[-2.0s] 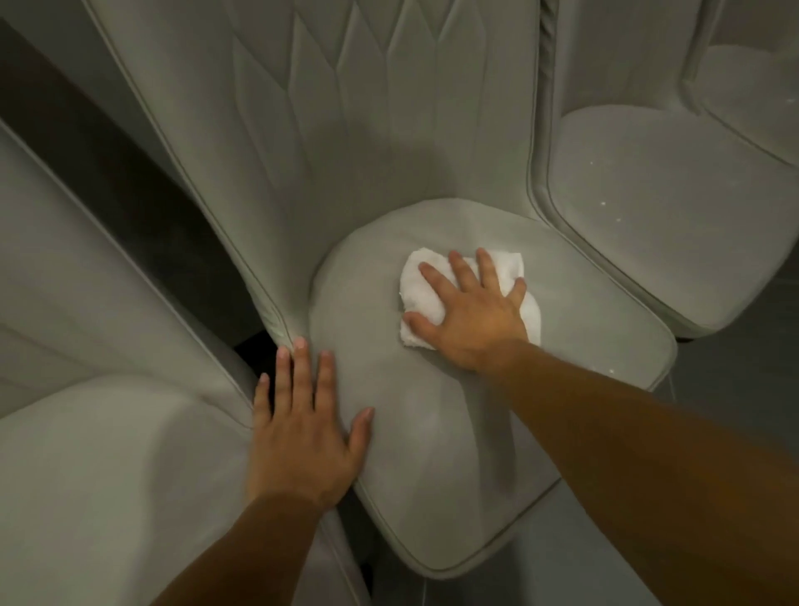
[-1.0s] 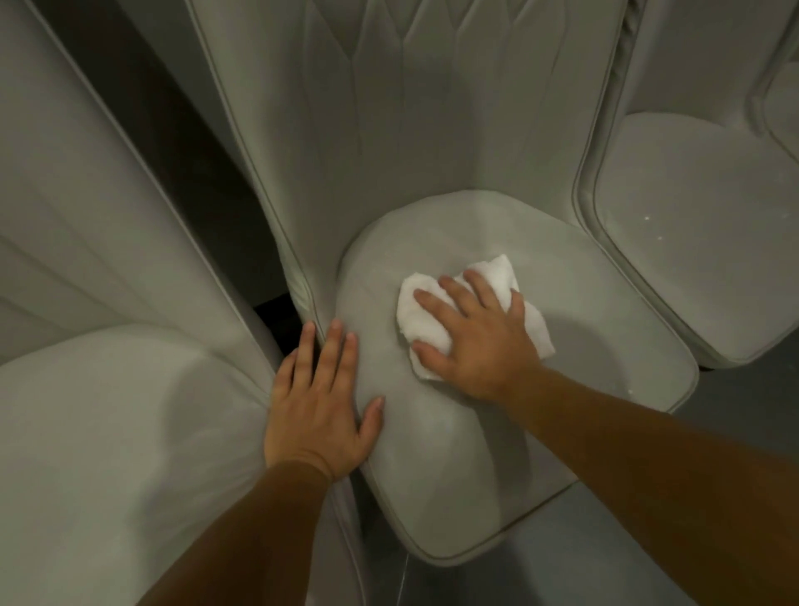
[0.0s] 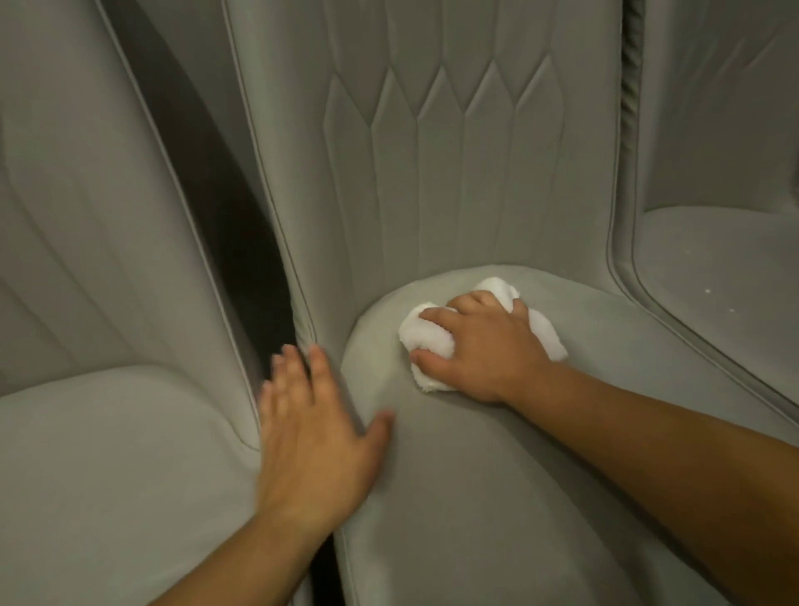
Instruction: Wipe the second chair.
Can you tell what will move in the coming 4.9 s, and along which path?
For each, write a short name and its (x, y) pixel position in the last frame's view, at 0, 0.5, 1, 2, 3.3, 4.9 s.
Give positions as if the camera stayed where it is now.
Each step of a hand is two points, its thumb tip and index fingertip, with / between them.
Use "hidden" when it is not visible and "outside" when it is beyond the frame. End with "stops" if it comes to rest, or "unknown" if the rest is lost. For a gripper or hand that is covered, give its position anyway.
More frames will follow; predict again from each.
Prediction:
white cleaning cloth: (474, 332) (472, 343) (420, 369) (467, 286) (484, 274) (580, 364)
left hand: (393, 396)/(301, 332) (333, 215)/(282, 209) (323, 218)/(286, 213) (322, 221)/(294, 214) (316, 219)/(296, 216) (527, 414)/(516, 330)
right hand: (413, 349)/(420, 310) (415, 362)/(416, 313) (357, 398)/(360, 341) (421, 294)/(436, 271) (428, 277)/(459, 263) (521, 384)/(520, 330)

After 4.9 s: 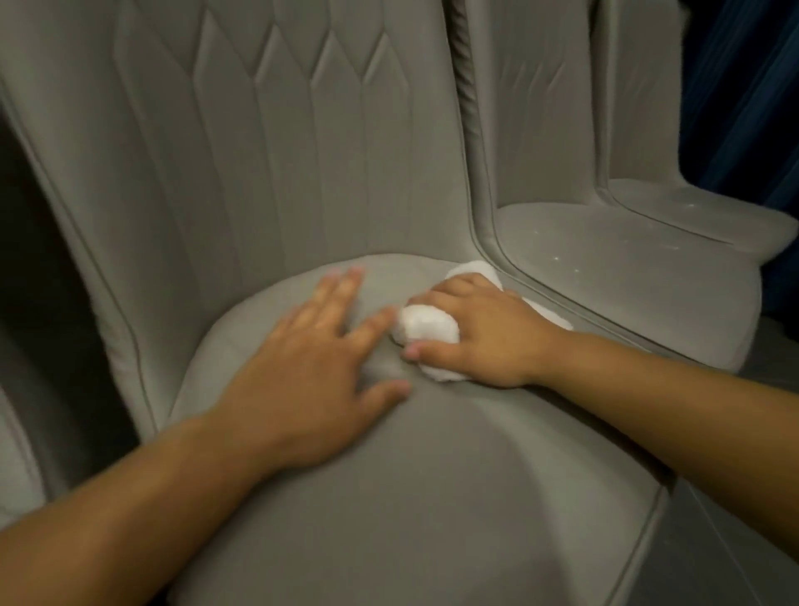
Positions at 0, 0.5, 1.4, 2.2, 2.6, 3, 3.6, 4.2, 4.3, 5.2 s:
white cleaning cloth: (464, 319) (510, 397) (509, 307) (569, 327) (480, 343) (275, 240) outside outside outside outside
left hand: (418, 371)/(396, 292) (349, 379)/(348, 316) (355, 393)/(352, 316) (351, 396)/(351, 315) (156, 154)/(97, 97) (145, 193)/outside (42, 163)/(67, 152) (117, 172)/(67, 163) (111, 171)/(67, 159) (109, 173)/(67, 159)
right hand: (409, 346)/(403, 301) (481, 448)/(456, 368) (453, 325)/(460, 290) (514, 338)/(514, 315) (429, 382)/(410, 326) (255, 198)/(260, 235) outside outside outside outside

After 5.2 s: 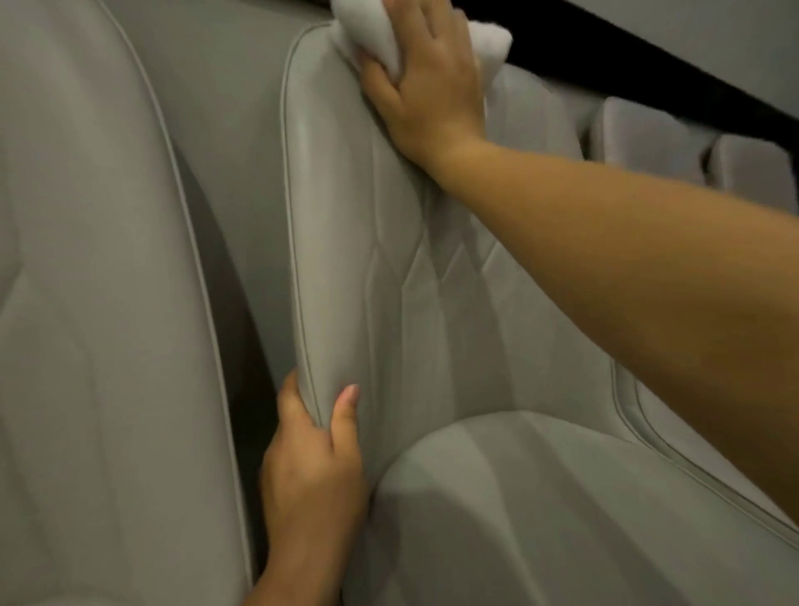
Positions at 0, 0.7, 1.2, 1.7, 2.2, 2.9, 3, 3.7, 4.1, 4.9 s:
white cleaning cloth: (415, 40) (474, 39) (510, 184) (483, 84) (550, 244) (553, 206) (573, 269) (568, 299) (562, 399) (541, 429)
left hand: (350, 386)/(308, 359) (351, 385)/(305, 357) (355, 382)/(304, 362) (350, 388)/(315, 364) (349, 388)/(314, 366) (347, 388)/(309, 363) (347, 388)/(309, 363) (344, 388)/(311, 366) (350, 387)/(296, 361) (532, 571)/(472, 460)
right hand: (371, 52)/(390, 12) (415, 27)/outside (459, 204)/(471, 157) (437, 126)/(450, 79) (505, 283)/(520, 248) (507, 249)/(527, 196) (526, 307)/(544, 258) (524, 329)/(538, 284) (518, 398)/(524, 384) (507, 444)/(511, 412)

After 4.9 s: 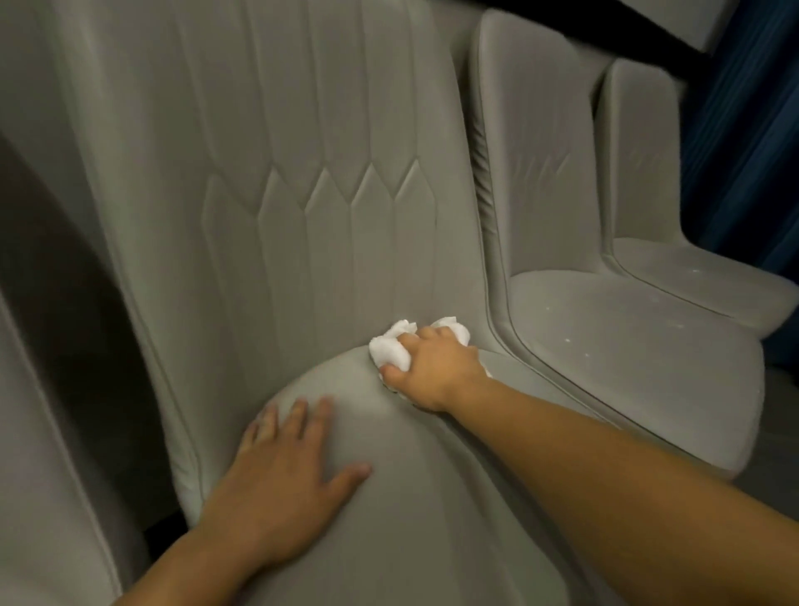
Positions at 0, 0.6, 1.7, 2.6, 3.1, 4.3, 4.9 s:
white cleaning cloth: (419, 350) (481, 405) outside (672, 274) (615, 277) (568, 272) (568, 272)
left hand: (375, 463)/(340, 382) (389, 457)/(328, 412) (669, 453)/(567, 402) (631, 301)/(587, 293) (589, 304)/(537, 289) (567, 324)/(523, 312) (588, 310)/(537, 291)
right hand: (386, 366)/(396, 337) (440, 422)/(443, 388) outside/(759, 325) (645, 275)/(627, 274) (607, 285)/(586, 275) (551, 276)/(540, 275) (548, 276)/(540, 275)

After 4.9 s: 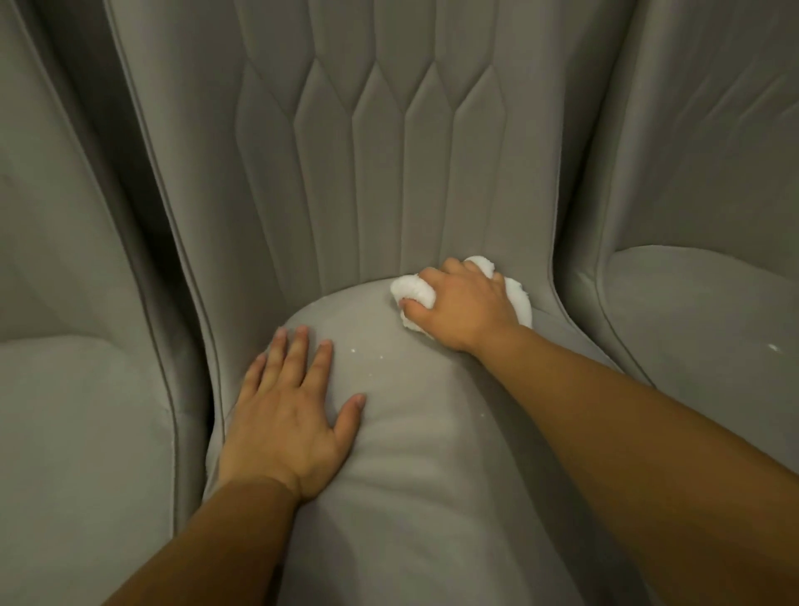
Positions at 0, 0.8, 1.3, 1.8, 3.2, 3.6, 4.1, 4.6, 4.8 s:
white cleaning cloth: (459, 297) (458, 296) (393, 390) (357, 309) (337, 364) (338, 588) (348, 580) (538, 369) (542, 522)
left hand: (358, 386)/(324, 323) (253, 303)/(141, 230) (241, 294)/(187, 274) (236, 297)/(175, 245) (235, 305)/(183, 237) (239, 313)/(189, 238) (257, 325)/(188, 236) (251, 317)/(176, 235) (261, 333)/(183, 237)
right hand: (407, 297)/(420, 291) (403, 295)/(421, 288) (333, 437)/(331, 381) (281, 317)/(316, 298) (252, 406)/(289, 348) outside/(252, 559) outside/(267, 549) (452, 375)/(489, 337) (433, 556)/(461, 454)

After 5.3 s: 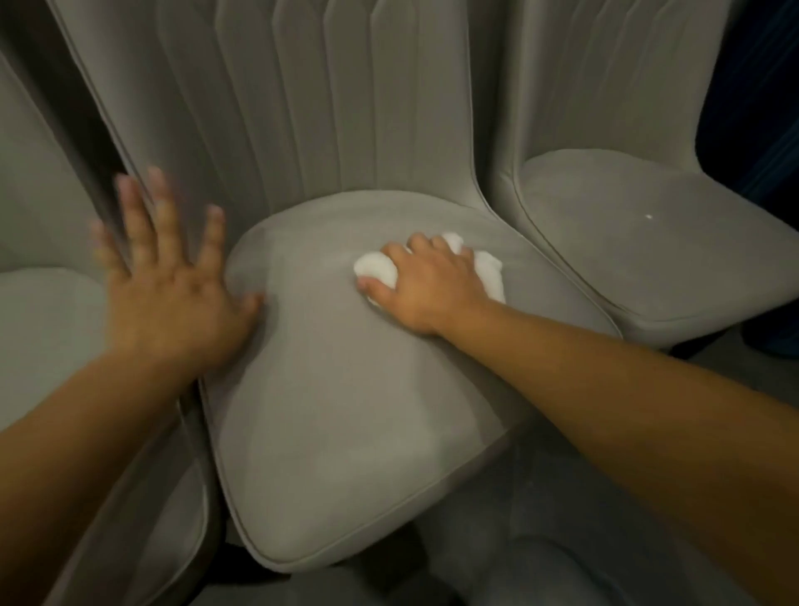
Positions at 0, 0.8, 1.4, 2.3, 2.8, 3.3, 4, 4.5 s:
white cleaning cloth: (432, 271) (497, 310) (547, 315) (521, 259) (533, 319) (480, 289) (414, 203) (399, 191)
left hand: (268, 286)/(211, 208) (313, 320)/(258, 276) (311, 320)/(258, 276) (308, 319)/(255, 275) (308, 317)/(256, 274) (304, 315)/(254, 272) (146, 223)/(87, 159) (148, 229)/(90, 169)
right hand: (363, 277)/(387, 263) (441, 348)/(443, 288) (488, 357)/(494, 292) (463, 271)/(483, 235) (480, 348)/(492, 294) (415, 310)/(422, 276) (354, 201)/(378, 197) (340, 188)/(355, 186)

